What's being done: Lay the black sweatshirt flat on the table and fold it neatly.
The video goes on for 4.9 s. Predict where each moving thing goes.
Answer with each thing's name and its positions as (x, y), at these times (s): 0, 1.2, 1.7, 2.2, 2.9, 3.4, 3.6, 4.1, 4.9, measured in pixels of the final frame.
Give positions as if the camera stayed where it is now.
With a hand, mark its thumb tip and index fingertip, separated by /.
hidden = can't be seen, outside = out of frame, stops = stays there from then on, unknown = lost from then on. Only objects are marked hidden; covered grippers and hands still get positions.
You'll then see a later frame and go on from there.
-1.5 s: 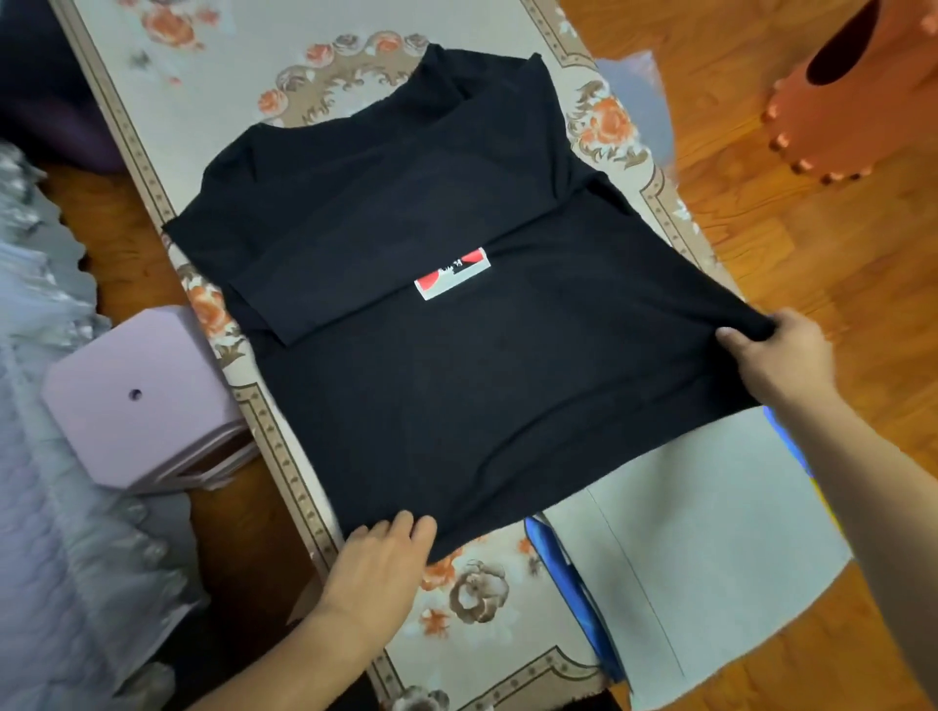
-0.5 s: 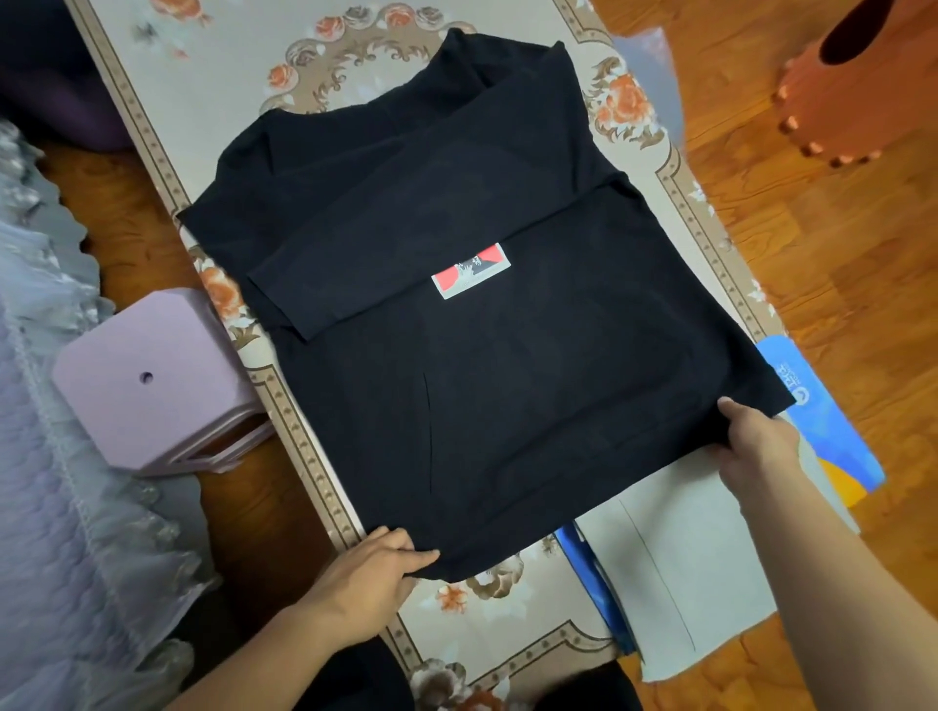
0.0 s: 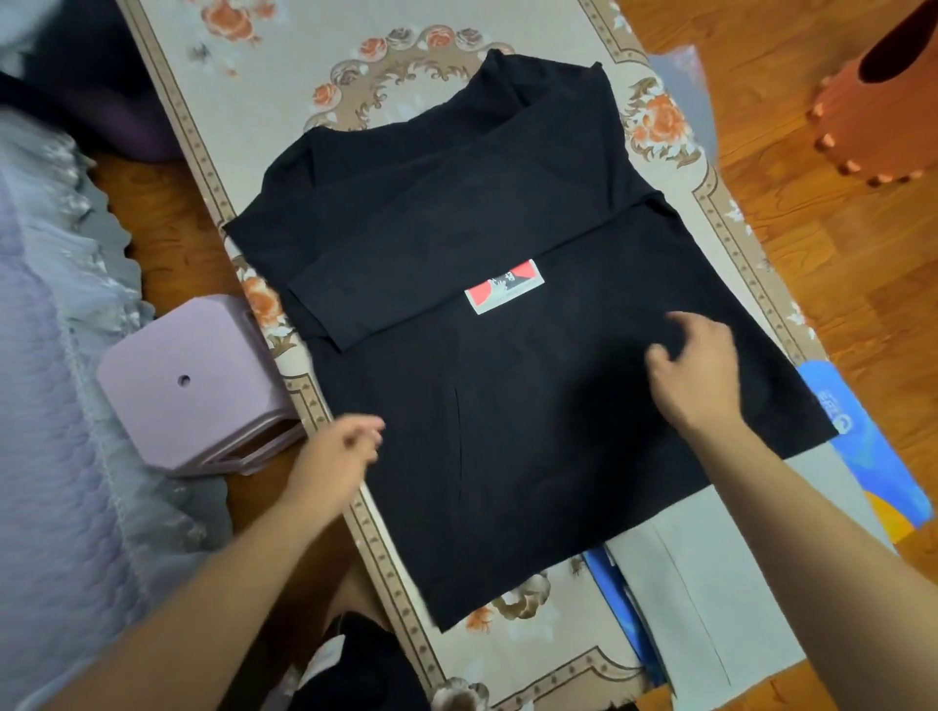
black sweatshirt: (506, 330) (468, 331) (515, 317) (511, 316) (519, 304) (470, 294) (473, 296) (418, 265) (400, 246)
left hand: (371, 430)/(386, 419) (235, 272)/(217, 259) (434, 181)/(413, 143) (335, 121)/(293, 83) (410, 192)/(398, 148) (347, 158)/(350, 120) (356, 179)/(326, 135) (283, 89)/(274, 69) (305, 365)/(264, 331)
right hand: (660, 349)/(675, 317) (383, 512)/(362, 466) (563, 416)/(569, 391) (547, 416)/(559, 407) (563, 412)/(572, 410) (504, 410)/(512, 409) (503, 428)/(529, 423) (542, 289)/(546, 240) (495, 129)/(507, 118)

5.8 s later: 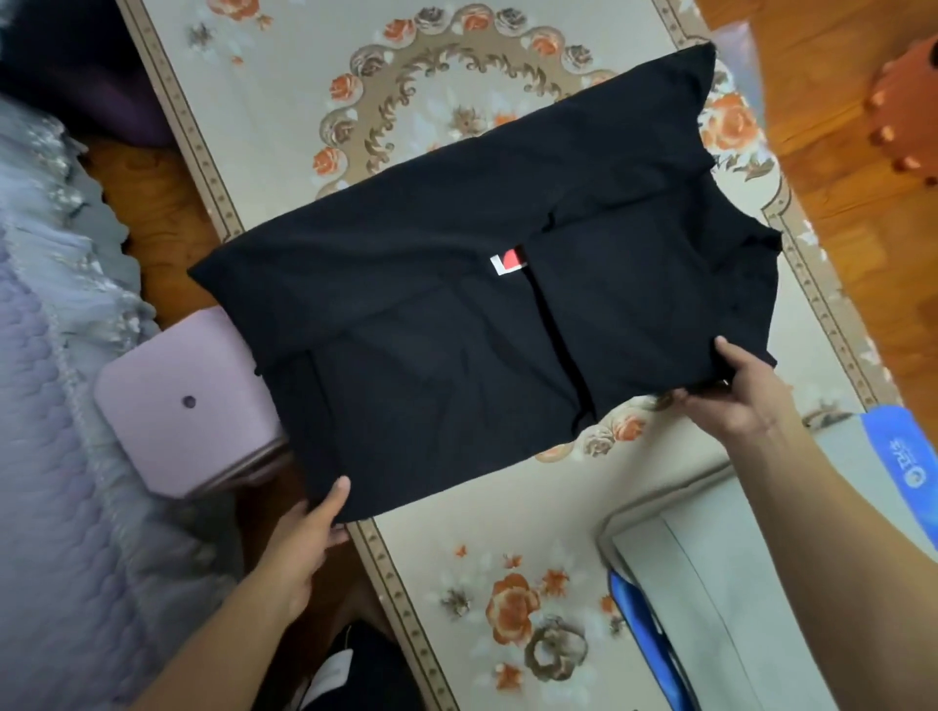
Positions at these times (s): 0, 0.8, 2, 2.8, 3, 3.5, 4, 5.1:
black sweatshirt: (506, 293) (498, 299) (496, 296) (489, 311) (479, 311) (488, 307) (495, 316) (517, 294)
left hand: (354, 479)/(337, 494) (214, 413)/(224, 395) (407, 308)/(387, 301) (365, 390)/(361, 321) (514, 388)/(530, 331) (430, 351)/(409, 318) (294, 379)/(276, 382) (668, 275)/(651, 253)
right hand: (711, 335)/(701, 328) (695, 163)/(708, 158) (687, 207)/(667, 179) (715, 244)/(731, 212) (645, 260)/(679, 218) (546, 264)/(568, 210) (521, 280)/(537, 235) (654, 216)/(595, 239)

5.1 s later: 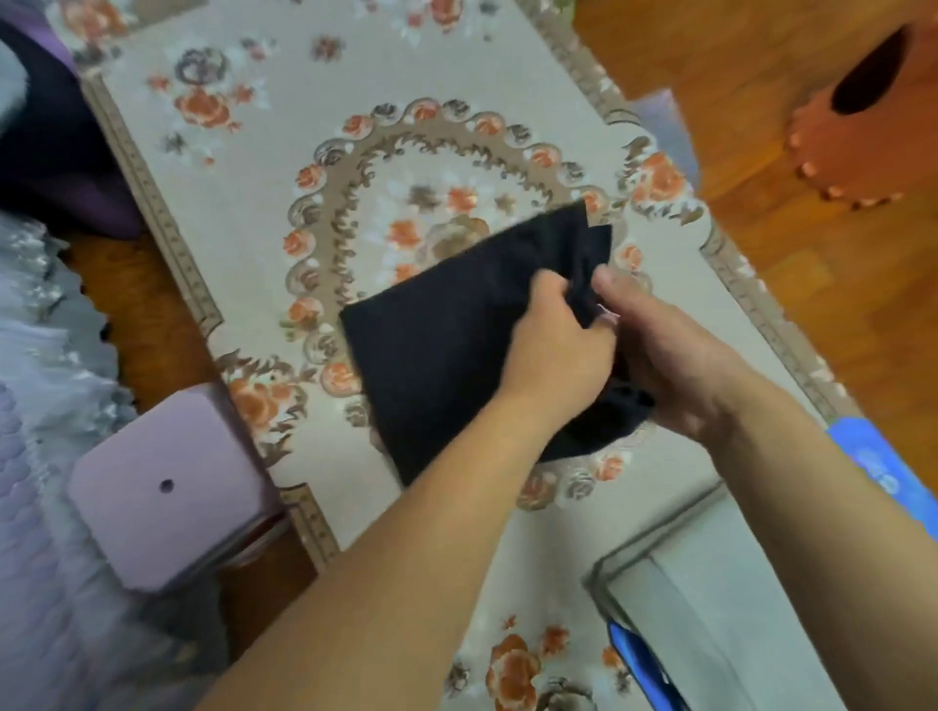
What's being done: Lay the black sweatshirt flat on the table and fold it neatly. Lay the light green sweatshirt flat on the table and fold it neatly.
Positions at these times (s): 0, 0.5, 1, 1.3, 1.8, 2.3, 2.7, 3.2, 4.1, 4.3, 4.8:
black sweatshirt: (476, 352) (555, 340) (517, 333) (469, 374) (430, 403) hidden hidden outside hidden hidden hidden
left hand: (611, 322)/(594, 304) (472, 421)/(460, 368) (459, 422)/(394, 389) (316, 372)/(312, 330) (384, 437)/(366, 456) (549, 579)/(542, 500) outside (701, 681)/(656, 616) unknown
right hand: (586, 275)/(541, 297) (618, 323)/(616, 289) (546, 343)/(579, 298) (525, 474)/(547, 431) (507, 397)/(530, 395) (750, 599)/(739, 548) outside outside unknown

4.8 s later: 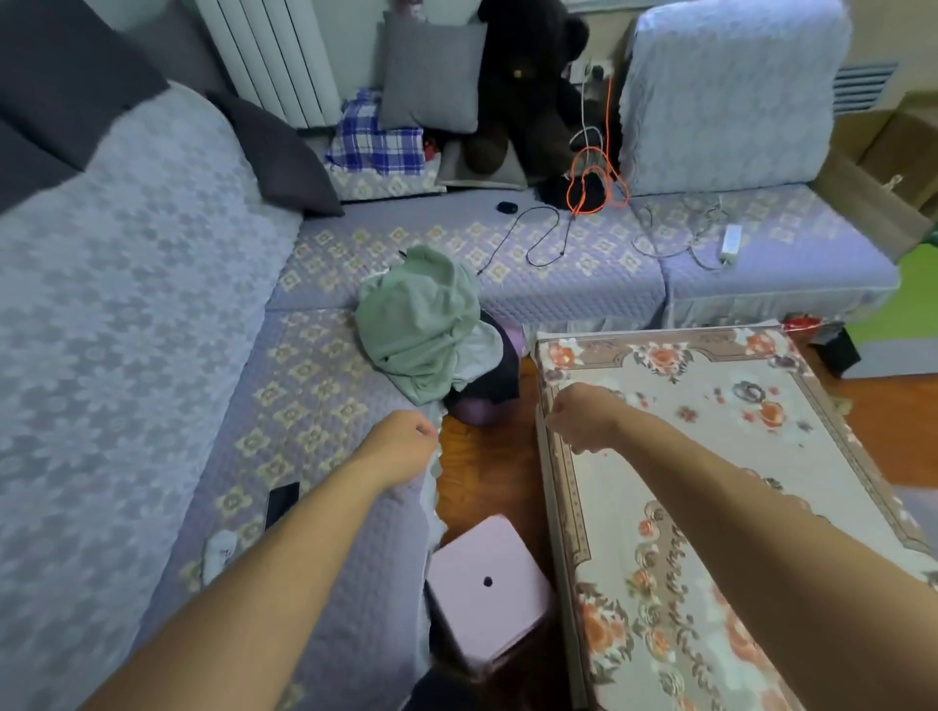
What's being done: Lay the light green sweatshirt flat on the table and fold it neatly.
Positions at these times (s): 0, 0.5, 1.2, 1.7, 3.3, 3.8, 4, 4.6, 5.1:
light green hooded sweatshirt: (418, 323) (418, 323) (418, 300) (469, 184) outside outside outside (720, 569) (748, 602)
left hand: (429, 434)/(431, 448) (417, 361)/(420, 369) (394, 306)/(405, 308) (482, 20)/(492, 15) unknown
right hand: (559, 413)/(563, 422) (510, 329)/(512, 341) (494, 337)/(496, 347) (462, 127)/(525, 86) unknown

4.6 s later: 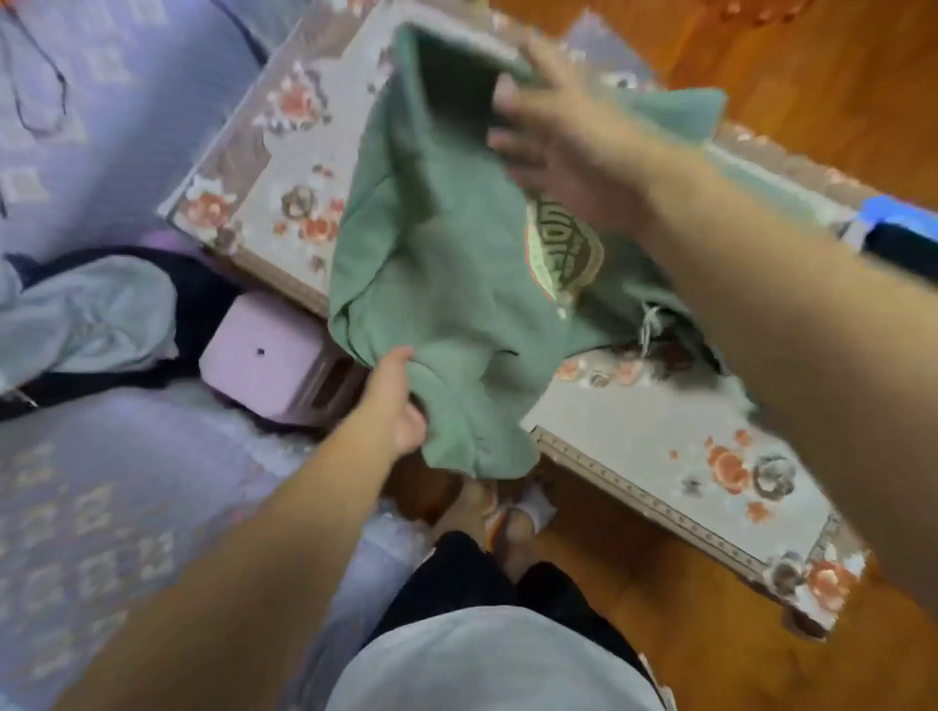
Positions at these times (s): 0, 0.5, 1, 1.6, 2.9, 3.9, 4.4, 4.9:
light green hooded sweatshirt: (498, 264) (536, 272) (634, 348) outside (543, 298) (530, 277) (524, 267) (521, 267)
left hand: (430, 356)/(454, 356) (446, 378)/(450, 335) (451, 403)/(443, 400) unknown
right hand: (484, 130)/(489, 92) (549, 375)/(520, 359) (713, 346)/(699, 328) unknown

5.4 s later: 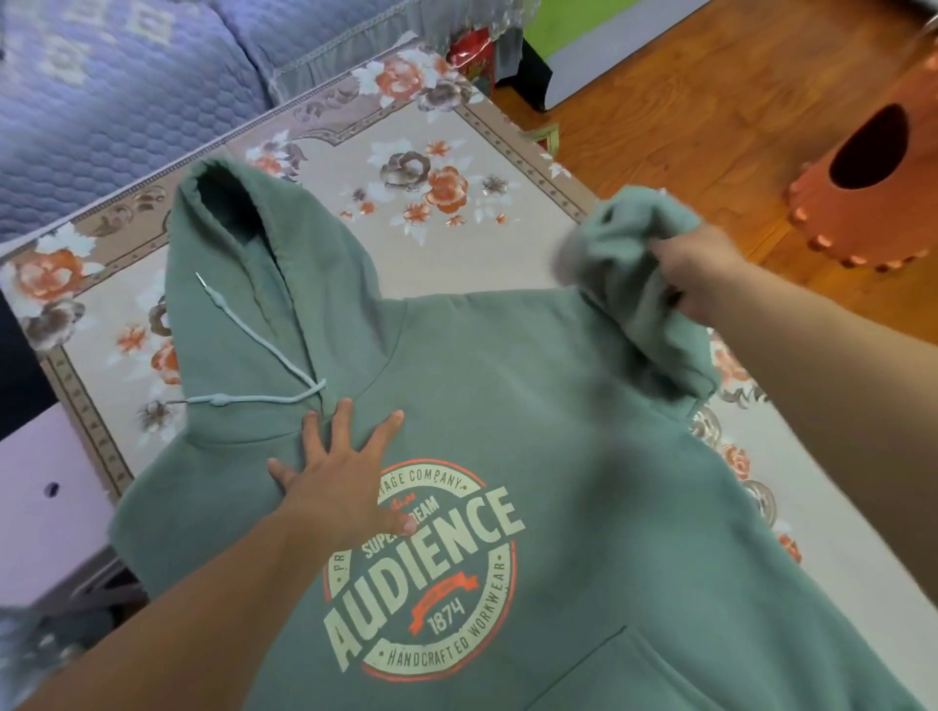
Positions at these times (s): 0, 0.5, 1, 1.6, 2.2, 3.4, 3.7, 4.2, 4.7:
light green hooded sweatshirt: (469, 528) (469, 526) (476, 531) (476, 535) (459, 535) (450, 525) (444, 510) (439, 497) (361, 516)
left hand: (419, 520)/(396, 403) (420, 514)/(399, 399) (420, 516)/(399, 399) (423, 518)/(394, 406) (385, 495)/(375, 424) (216, 323)/(203, 311) (168, 182)/(171, 219) (244, 216)/(185, 204) (94, 269)/(76, 228)
right hand: (633, 247)/(637, 242) (847, 216)/(858, 211) (700, 295)/(684, 286) (564, 435)/(545, 359) (475, 437)/(477, 375) (443, 363)/(470, 321) (443, 366)/(471, 323) (441, 363)/(472, 322) (232, 236)/(252, 146)

